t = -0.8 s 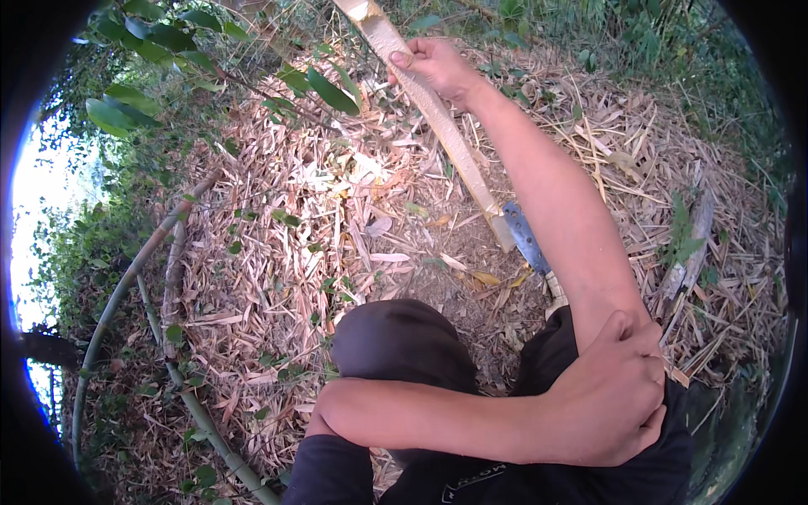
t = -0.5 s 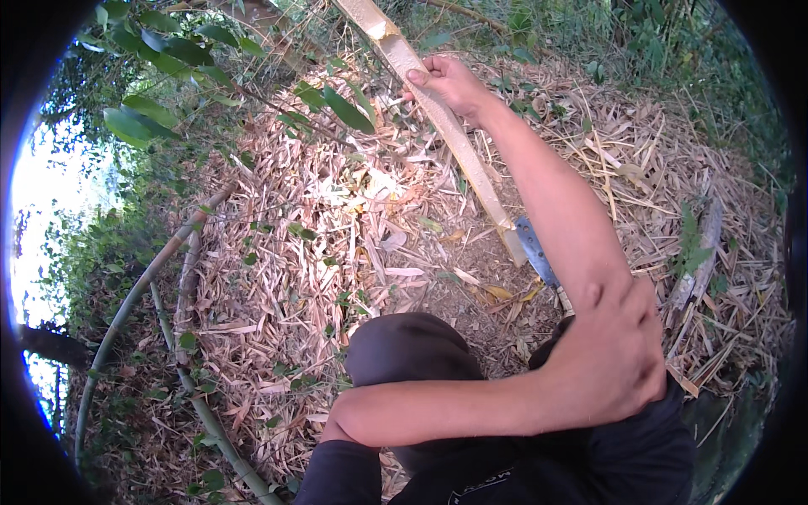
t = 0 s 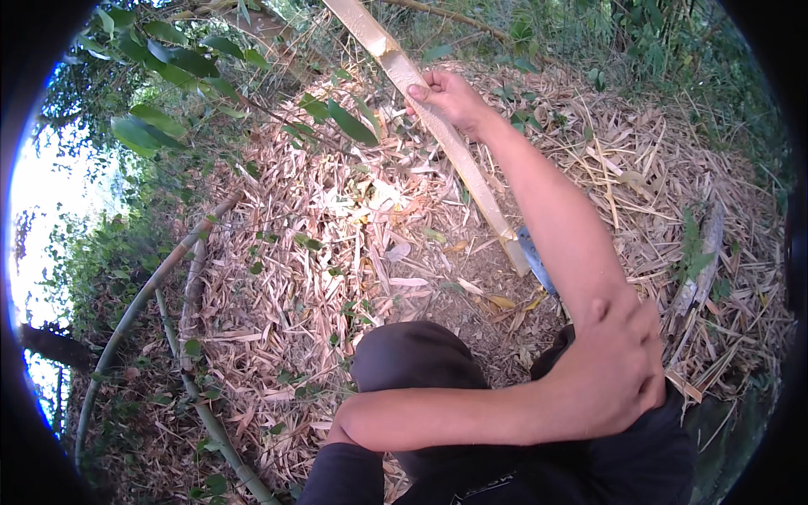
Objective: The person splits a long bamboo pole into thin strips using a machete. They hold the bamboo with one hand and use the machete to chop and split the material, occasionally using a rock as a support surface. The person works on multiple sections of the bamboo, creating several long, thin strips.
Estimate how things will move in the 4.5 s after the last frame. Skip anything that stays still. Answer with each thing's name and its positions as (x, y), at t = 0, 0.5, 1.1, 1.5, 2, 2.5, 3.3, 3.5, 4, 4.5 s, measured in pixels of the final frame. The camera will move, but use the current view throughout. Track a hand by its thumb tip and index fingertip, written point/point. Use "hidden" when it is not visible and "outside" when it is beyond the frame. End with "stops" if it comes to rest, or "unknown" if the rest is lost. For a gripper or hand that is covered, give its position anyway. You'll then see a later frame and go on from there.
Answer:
long pale split bamboo strip: (398, 66) (390, 66) (350, 99) (266, 182) (242, 291) (281, 247) (297, 254) (298, 240) (303, 250) (310, 257)
left hand: (650, 379)/(639, 363) (654, 397)/(639, 381) (609, 363)/(596, 368) (135, 279)/(136, 224) (119, 340)/(121, 300) (209, 256)/(208, 252) (235, 263)/(238, 261) (234, 249)/(236, 251) (239, 259)/(239, 261) (249, 270)/(248, 271)
right hand: (405, 89)/(410, 91) (399, 93)/(405, 94) (364, 124)/(374, 120) (304, 202)/(319, 185) (449, 226)/(456, 203) (565, 318)/(575, 301) (678, 500)/outside unknown

